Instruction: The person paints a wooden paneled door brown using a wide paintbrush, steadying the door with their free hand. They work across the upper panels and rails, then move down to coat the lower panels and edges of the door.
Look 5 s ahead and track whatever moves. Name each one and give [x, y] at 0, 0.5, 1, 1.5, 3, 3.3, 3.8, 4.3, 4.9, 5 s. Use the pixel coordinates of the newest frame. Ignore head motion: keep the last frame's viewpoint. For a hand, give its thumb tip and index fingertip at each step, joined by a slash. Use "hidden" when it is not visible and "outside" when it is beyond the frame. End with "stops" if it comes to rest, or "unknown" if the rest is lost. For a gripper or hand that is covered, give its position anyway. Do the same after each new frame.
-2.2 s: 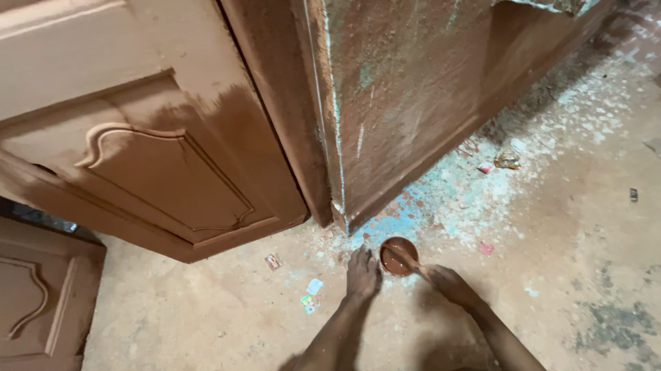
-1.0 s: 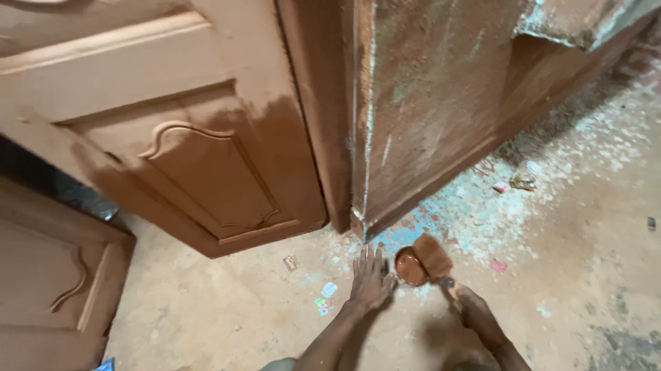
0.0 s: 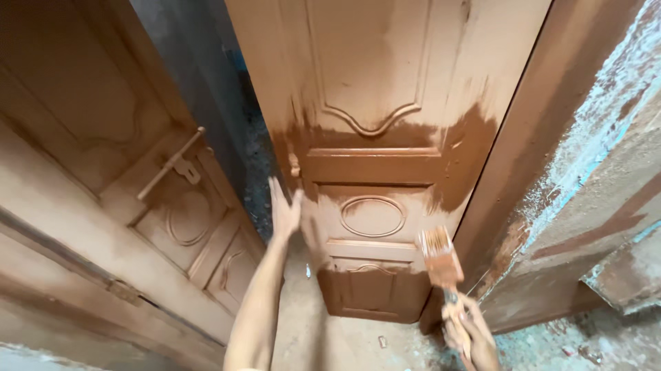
wide wooden-handled paintbrush: [446, 278] [437, 224] [443, 185] [425, 175] [314, 158] [323, 148] [336, 156] [306, 99] [324, 211] [331, 220]
left hand: [300, 189]/[273, 174] [284, 171]/[275, 167] [278, 143]/[265, 134] [290, 149]/[280, 139] [269, 168]/[293, 163] [270, 167]/[292, 161] [262, 170]/[291, 157] [257, 171]/[296, 158] stops
right hand: [461, 313]/[453, 291] [453, 262]/[443, 241] [462, 228]/[451, 207] [429, 222]/[432, 198] [328, 207]/[311, 176] [324, 170]/[317, 150] [344, 168]/[338, 160] [309, 111]/[301, 94] [347, 237]/[329, 223] [348, 239]/[329, 222]

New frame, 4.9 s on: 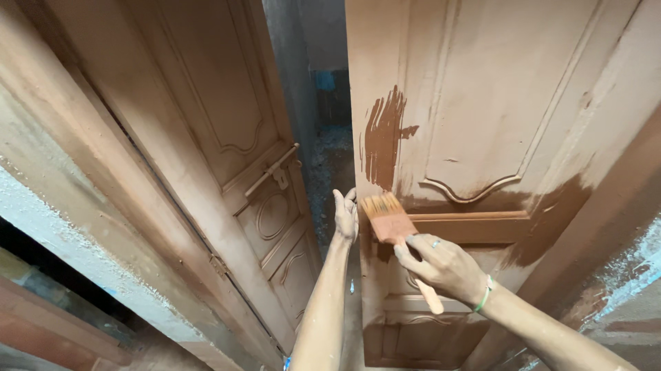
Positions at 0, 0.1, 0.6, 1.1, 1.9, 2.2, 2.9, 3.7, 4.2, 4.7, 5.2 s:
wide wooden-handled paintbrush: [397, 236] [400, 245] [405, 139] [396, 208] [423, 91] [392, 226] [468, 95] [412, 211] [413, 149] [389, 258] [485, 146]
left hand: [333, 189]/[369, 183] [332, 189]/[368, 183] [332, 190]/[367, 182] [331, 190]/[359, 179] [331, 189]/[359, 177] [329, 189]/[359, 178] [328, 191]/[355, 180] [326, 192]/[354, 180] [328, 190]/[357, 180] [328, 191]/[359, 181] [323, 189]/[350, 180]
right hand: [413, 263]/[400, 248] [413, 265]/[398, 247] [412, 163]/[403, 142] [409, 236]/[397, 223] [429, 119]/[421, 106] [407, 250]/[393, 240] [474, 120]/[474, 105] [415, 220]/[409, 211] [421, 187]/[411, 170] [406, 280]/[387, 264] [484, 169]/[486, 155]

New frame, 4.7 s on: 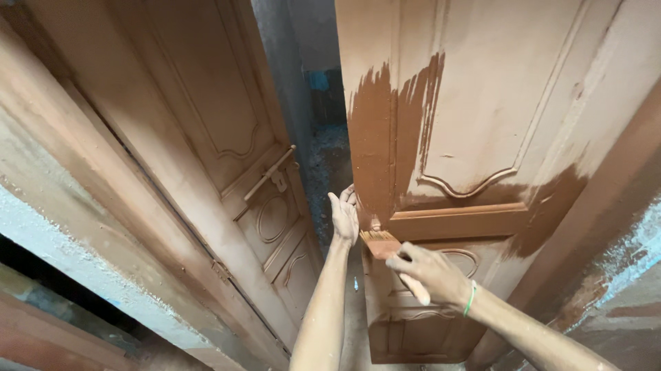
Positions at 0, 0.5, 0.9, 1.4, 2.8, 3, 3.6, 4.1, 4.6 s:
wide wooden-handled paintbrush: [390, 256] [481, 140] [455, 201] [456, 190] [499, 100] [461, 138] [449, 159] [418, 216] [440, 209]
left hand: [327, 191]/[358, 180] [321, 190]/[348, 179] [339, 185]/[336, 170] [409, 182]/[385, 140] [396, 186]/[376, 148] [399, 187]/[378, 149] [396, 188]/[375, 151] [389, 190]/[369, 153] [395, 190]/[378, 153]
right hand: [408, 276]/[389, 261] [480, 163]/[482, 150] [471, 228]/[456, 215] [477, 211]/[460, 202] [499, 138]/[500, 116] [480, 169]/[462, 153] [451, 172]/[456, 159] [419, 242]/[420, 223] [446, 240]/[439, 219]

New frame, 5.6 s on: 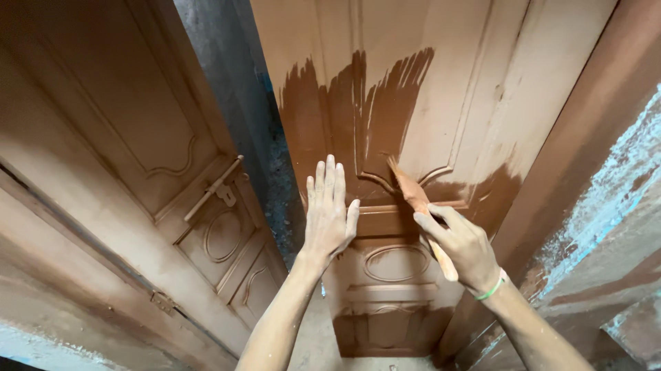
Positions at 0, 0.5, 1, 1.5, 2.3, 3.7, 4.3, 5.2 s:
wide wooden-handled paintbrush: [418, 204] [440, 195] [460, 145] [436, 180] [430, 179] [385, 188] [424, 76] [477, 196]
left hand: [357, 203]/[337, 165] [369, 201]/[351, 162] [382, 196]/[364, 157] [381, 192]/[361, 154] [372, 187]/[351, 149] [352, 192]/[331, 153] [348, 190]/[328, 152] [396, 185]/[380, 144]
right hand: [426, 235]/[416, 215] [452, 224]/[444, 206] [483, 188]/[463, 169] [452, 200]/[433, 187] [442, 194]/[428, 183] [400, 211]/[391, 199] [427, 115]/[428, 102] [472, 205]/[474, 194]

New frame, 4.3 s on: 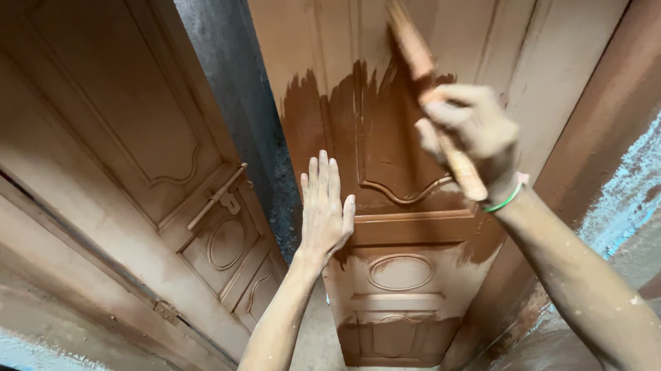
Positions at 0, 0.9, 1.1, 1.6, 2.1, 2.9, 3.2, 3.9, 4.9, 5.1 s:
wide wooden-handled paintbrush: [427, 85] [482, 205] [494, 153] [459, 201] [504, 130] [493, 169] [463, 217] [487, 187] [473, 253] [493, 192]
left hand: [351, 199]/[331, 161] [400, 193]/[383, 152] [401, 190]/[382, 149] [394, 187]/[374, 147] [395, 190]/[376, 150] [397, 195]/[380, 154] [400, 198]/[383, 158] [411, 202]/[395, 161] stops
right hand: [429, 124]/[430, 111] [478, 215]/[479, 203] [488, 165]/[495, 149] [460, 230]/[458, 208] [497, 164]/[510, 143] [486, 204]/[494, 186] [458, 243]/[464, 232] [479, 218]/[492, 209] [467, 266]/[472, 255] [487, 217]/[496, 197]

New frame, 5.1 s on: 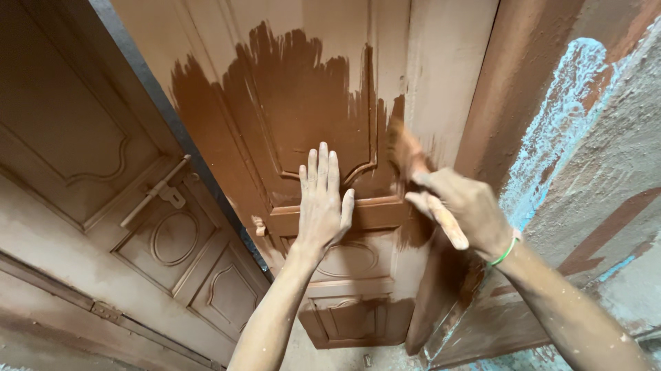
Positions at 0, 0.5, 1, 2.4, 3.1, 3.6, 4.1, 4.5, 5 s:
wide wooden-handled paintbrush: [419, 177] [389, 243] [453, 195] [385, 211] [361, 226] [430, 197] [422, 234] [439, 164] [426, 184]
left hand: [351, 193]/[330, 152] [339, 205]/[318, 169] [325, 213]/[306, 176] [310, 212]/[288, 176] [302, 216]/[281, 181] [337, 223]/[321, 185] [362, 216]/[343, 180] [365, 213]/[344, 176] [373, 208]/[353, 170]
right hand: [414, 202]/[421, 182] [389, 260]/[395, 241] [423, 220]/[445, 215] [381, 229]/[393, 217] [358, 241]/[368, 228] [420, 231]/[426, 215] [418, 245]/[423, 235] [429, 193]/[441, 178] [421, 205]/[429, 188]

